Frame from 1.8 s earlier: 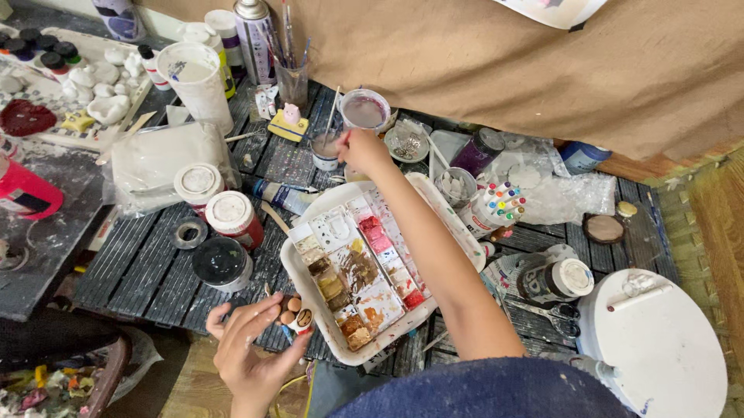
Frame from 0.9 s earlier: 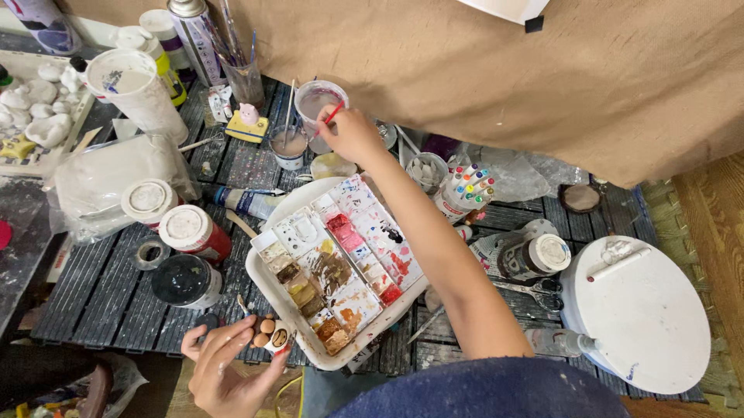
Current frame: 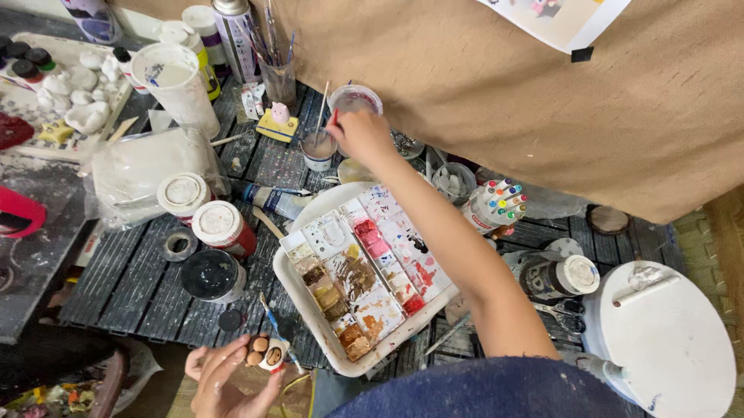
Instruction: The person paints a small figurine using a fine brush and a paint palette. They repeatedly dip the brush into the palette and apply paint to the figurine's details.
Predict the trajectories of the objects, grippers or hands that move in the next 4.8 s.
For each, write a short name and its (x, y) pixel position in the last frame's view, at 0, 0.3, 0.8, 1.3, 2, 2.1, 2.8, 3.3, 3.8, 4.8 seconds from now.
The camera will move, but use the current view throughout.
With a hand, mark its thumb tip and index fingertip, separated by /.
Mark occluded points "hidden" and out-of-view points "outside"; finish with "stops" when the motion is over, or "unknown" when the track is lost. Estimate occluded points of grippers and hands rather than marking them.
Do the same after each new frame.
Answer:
small painted figurine: (266, 353) (281, 351) (286, 360) (309, 372) (327, 376) (331, 375) (341, 355) (356, 360) (367, 366) (363, 363)
fine red paintbrush: (334, 120) (342, 114) (376, 134) (542, 313) (513, 308) (513, 308) (535, 309) (483, 246) (465, 237) (470, 238)
left hand: (288, 368)/(246, 347) (294, 367)/(259, 344) (299, 374)/(263, 352) (324, 385)/(287, 359) (313, 367)/(315, 353) (319, 368)/(315, 349) (347, 370)/(324, 335) (368, 383)/(342, 347) (379, 383)/(354, 351) (373, 379)/(349, 347)
right hand: (330, 131)/(336, 130) (337, 122)/(342, 121) (367, 139)/(371, 134) (525, 304)/(530, 300) (502, 295)/(507, 295) (501, 296)/(506, 296) (530, 301)/(527, 301) (444, 238)/(446, 241) (434, 232)/(438, 234) (438, 232)/(440, 237)

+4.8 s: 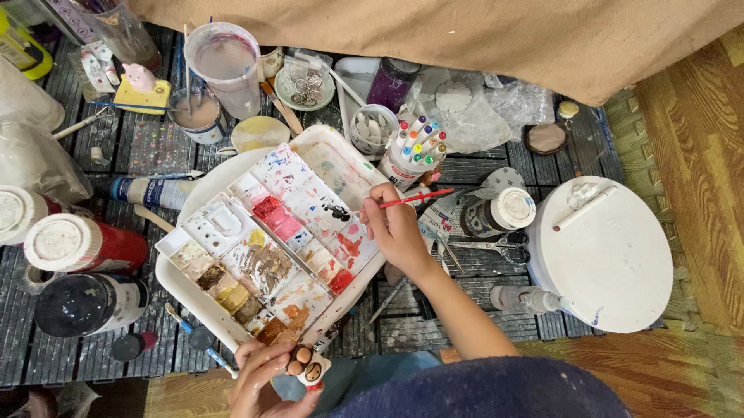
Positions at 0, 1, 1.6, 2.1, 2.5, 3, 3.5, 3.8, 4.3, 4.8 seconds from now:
small painted figurine: (307, 366) (308, 364) (306, 364) (305, 361) (306, 359) (306, 367) (351, 366) (366, 377) (374, 384) (380, 388)
fine red paintbrush: (402, 201) (404, 197) (405, 196) (409, 197) (410, 201) (441, 198) (476, 337) (475, 371) (496, 402) (498, 394)
left hand: (322, 377)/(286, 354) (321, 376)/(285, 353) (320, 378)/(283, 354) (319, 377)/(283, 351) (318, 376)/(282, 351) (323, 381)/(284, 353) (358, 388)/(328, 358) (376, 396)/(344, 375) (380, 399)/(358, 391) (386, 398)/(366, 391)
right hand: (366, 202)/(369, 206) (369, 200)/(375, 205) (370, 200)/(376, 206) (376, 199)/(378, 206) (379, 199)/(380, 206) (406, 191)/(397, 198) (450, 354)/(433, 347) (442, 380)/(424, 375) (445, 412)/(426, 389) (447, 401)/(430, 382)

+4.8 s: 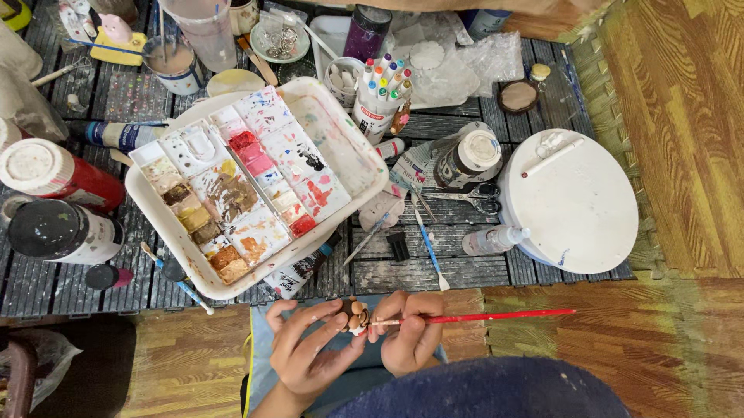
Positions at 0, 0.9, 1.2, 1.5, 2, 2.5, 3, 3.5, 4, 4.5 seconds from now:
fine red paintbrush: (468, 317) (467, 312) (467, 311) (467, 310) (468, 309) (467, 308) (467, 305) (476, 328) (477, 339) (478, 340)

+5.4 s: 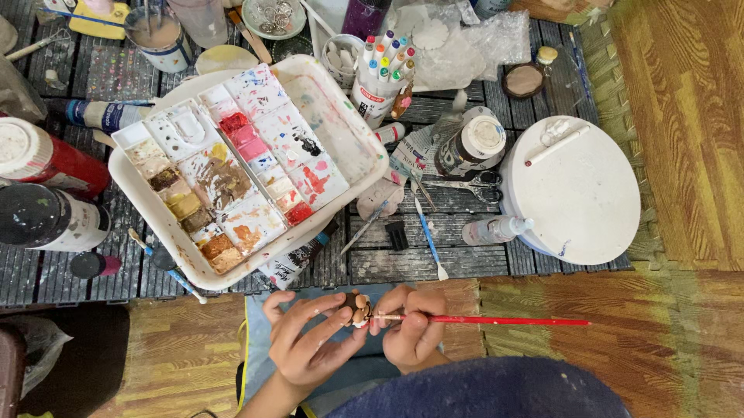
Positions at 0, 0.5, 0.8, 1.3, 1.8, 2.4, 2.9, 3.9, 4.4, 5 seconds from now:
small painted figurine: (359, 310) (359, 309) (361, 310) (360, 309) (349, 309) (342, 309) stops
fine red paintbrush: (479, 320) (478, 314) (479, 329) (478, 333) (466, 301) (468, 326) (465, 334) (463, 324) stops
left hand: (365, 325)/(345, 312) (365, 324)/(345, 311) (363, 324)/(345, 311) (363, 323)/(345, 312) (357, 316)/(331, 308) (362, 324)/(328, 320) stops
right hand: (420, 320)/(403, 306) (423, 318)/(405, 304) (416, 325)/(402, 309) (411, 328)/(400, 310) (418, 309)/(401, 300) (398, 324)/(391, 310) (393, 323)/(383, 311) stops

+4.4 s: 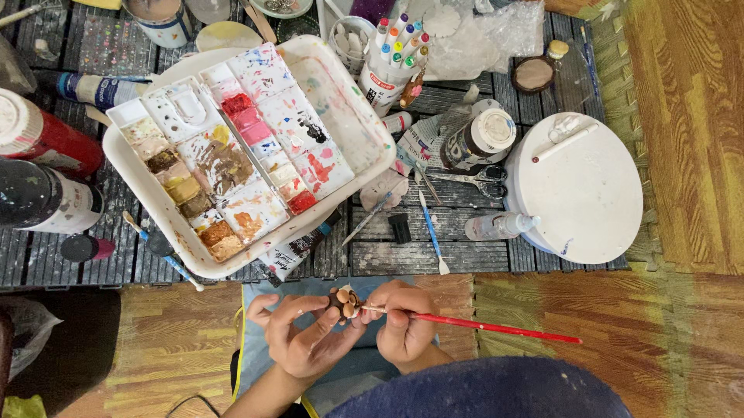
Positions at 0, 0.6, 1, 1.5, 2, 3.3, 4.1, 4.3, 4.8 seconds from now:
small painted figurine: (345, 303) (346, 304) (346, 304) (348, 303) (333, 279) (313, 290) (244, 300) (248, 299) (254, 296)
fine red paintbrush: (470, 324) (470, 323) (472, 323) (476, 317) (407, 306) (429, 268) (376, 126) stops
left hand: (364, 320)/(334, 313) (365, 319)/(335, 314) (365, 319)/(336, 314) (366, 318)/(334, 312) (349, 293)/(307, 282) (330, 297)/(285, 305) (272, 307)/(210, 304) (274, 308)/(214, 306) (278, 306)/(223, 301)
right hand: (396, 317)/(387, 302) (396, 316)/(386, 303) (399, 317)/(387, 303) (409, 313)/(398, 299) (385, 273)/(380, 267) (405, 222)/(391, 205) (339, 131)/(346, 129) (338, 136)/(348, 117) (338, 137)/(346, 125)

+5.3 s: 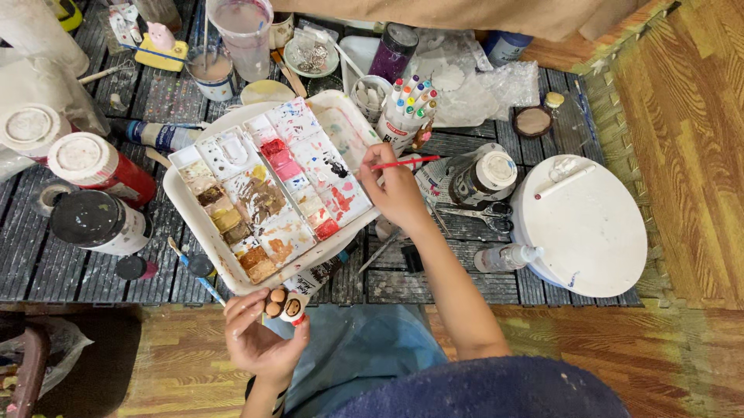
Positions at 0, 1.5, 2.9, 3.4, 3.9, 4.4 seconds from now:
small painted figurine: (285, 305) (312, 308) (336, 312) (348, 320) stops
fine red paintbrush: (393, 164) (437, 203) (438, 289) (442, 284) stops
left hand: (306, 314)/(260, 306) (333, 318)/(294, 309) (349, 326)/(315, 309) (356, 331)/(333, 319) (360, 336)/(340, 322) (360, 338)/(342, 323)
right hand: (363, 169)/(370, 161) (386, 190)/(381, 188) (400, 294)/(392, 294) (394, 302)/(381, 303) stops

